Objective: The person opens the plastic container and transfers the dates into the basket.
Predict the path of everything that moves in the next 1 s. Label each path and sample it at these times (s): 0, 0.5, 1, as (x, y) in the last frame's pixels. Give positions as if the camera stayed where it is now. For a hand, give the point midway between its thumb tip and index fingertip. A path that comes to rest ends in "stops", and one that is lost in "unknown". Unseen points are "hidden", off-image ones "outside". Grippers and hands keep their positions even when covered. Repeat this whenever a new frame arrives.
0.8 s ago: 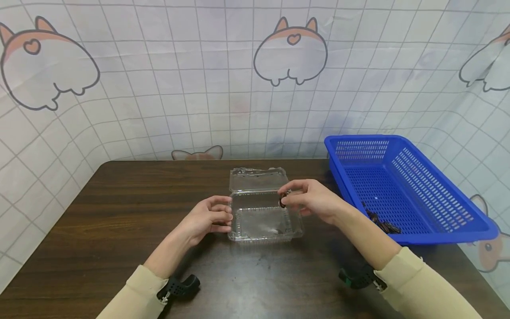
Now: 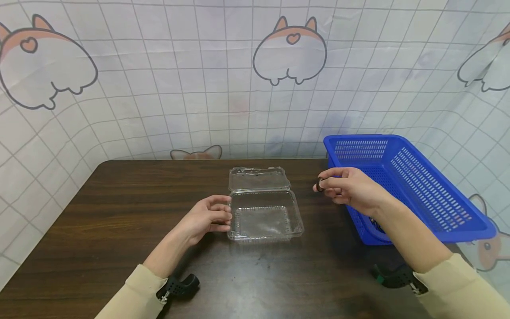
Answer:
dark brown date: (320, 184) (348, 180) (363, 191)
right hand: (316, 181) (343, 178) (357, 187)

